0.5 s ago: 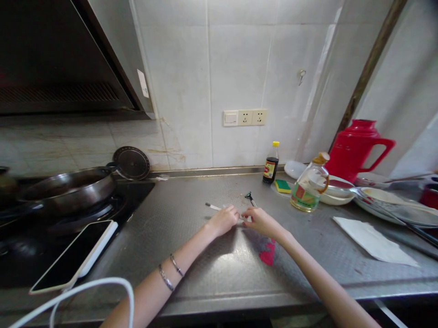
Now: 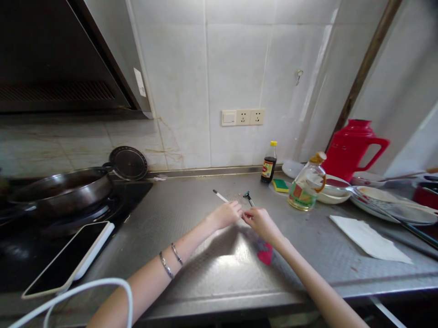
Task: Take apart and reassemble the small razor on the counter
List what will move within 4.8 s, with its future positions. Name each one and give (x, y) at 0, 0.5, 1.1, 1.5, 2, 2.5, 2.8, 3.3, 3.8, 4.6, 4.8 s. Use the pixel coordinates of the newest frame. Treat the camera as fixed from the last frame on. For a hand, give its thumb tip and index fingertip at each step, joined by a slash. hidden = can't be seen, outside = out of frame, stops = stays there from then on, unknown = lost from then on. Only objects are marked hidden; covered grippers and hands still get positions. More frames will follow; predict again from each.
white toothbrush: (227, 201) (264, 199) (263, 207) (262, 207) (257, 200) (257, 200) (257, 200) (257, 200) (257, 200) (257, 200) (259, 207)
clear razor cartridge case: (227, 208) (227, 208) (227, 209) (227, 209) (236, 213) (248, 220) (254, 214) (262, 207) (269, 201) hidden hidden
left hand: (240, 217)/(241, 218) (231, 213)/(228, 199) (224, 215)/(225, 199) (224, 215)/(225, 200) (233, 219)/(235, 200) (244, 229)/(248, 206) (240, 223)/(242, 204) (226, 219)/(229, 206) (225, 220)/(228, 208) (225, 222)/(228, 211) (224, 223)/(228, 212)
right hand: (244, 216)/(245, 223) (271, 210)/(272, 214) (270, 216)/(271, 221) (269, 217)/(271, 221) (253, 220)/(249, 206) (250, 228)/(244, 216) (258, 221)/(252, 209) unknown

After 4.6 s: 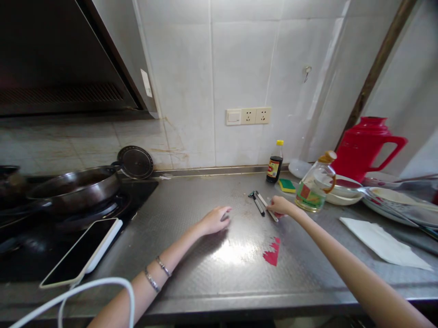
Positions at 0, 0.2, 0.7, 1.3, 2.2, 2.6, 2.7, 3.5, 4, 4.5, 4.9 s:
black and green razor: (257, 203) (257, 203) (257, 203) (257, 203) (257, 203) (257, 203) (257, 203) (256, 202) (254, 198) (252, 190) (230, 184)
white toothbrush: (267, 207) (267, 206) (269, 205) (269, 207) (259, 193) stops
left hand: (230, 221)/(233, 210) (229, 222)/(233, 211) (229, 222)/(233, 212) (227, 220)/(231, 210) (200, 208)/(203, 200) (201, 207)/(203, 204) (201, 207)/(203, 204) (201, 207)/(203, 203) (201, 207)/(203, 203) (202, 204)/(204, 202) (229, 193)/(229, 198)
right hand: (268, 208)/(273, 214) (268, 208)/(272, 214) (270, 209)/(271, 211) (268, 202)/(274, 208) (236, 207)/(236, 208) (235, 208)/(235, 207) (235, 208)/(235, 207) (259, 200)/(259, 198) (258, 204)/(259, 207) (252, 193)/(252, 195) (235, 193)/(234, 192)

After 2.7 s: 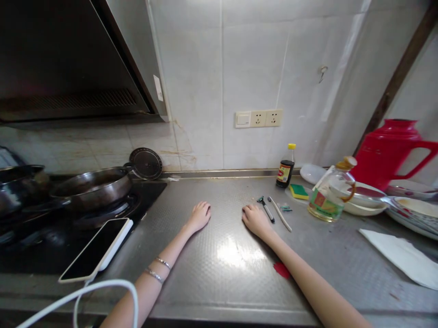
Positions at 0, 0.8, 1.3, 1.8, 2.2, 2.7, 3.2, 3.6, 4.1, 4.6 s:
black and green razor: (266, 210) (267, 208) (264, 205) (262, 196) (241, 190) (235, 196) (216, 209) (214, 214) stops
left hand: (209, 211)/(211, 207) (209, 211)/(211, 206) (209, 211)/(211, 206) (210, 207)/(212, 205) (238, 198)/(239, 203) (239, 198)/(238, 205) (217, 209)/(215, 215) stops
right hand: (244, 213)/(244, 212) (269, 206)/(269, 204) (269, 210)/(269, 213) (263, 199)/(262, 200) (245, 198)/(244, 198) (237, 204)/(237, 205) (253, 204)/(249, 203) (259, 208)/(255, 209) (263, 209)/(258, 210) (264, 210)/(259, 211)

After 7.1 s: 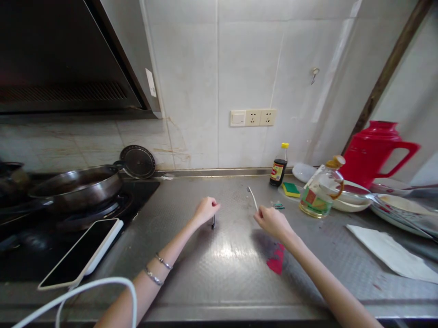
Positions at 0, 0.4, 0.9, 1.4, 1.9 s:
white toothbrush: (256, 204) (236, 209) (231, 218) (225, 222) (226, 220)
left hand: (219, 205)/(217, 210) (235, 204)/(233, 210) (231, 208)/(228, 210) (224, 211)/(224, 209) (227, 221)/(225, 227)
right hand: (258, 213)/(261, 219) (240, 222)/(242, 227) (239, 223)/(243, 227) (257, 217)/(260, 221) (280, 206)/(274, 194)

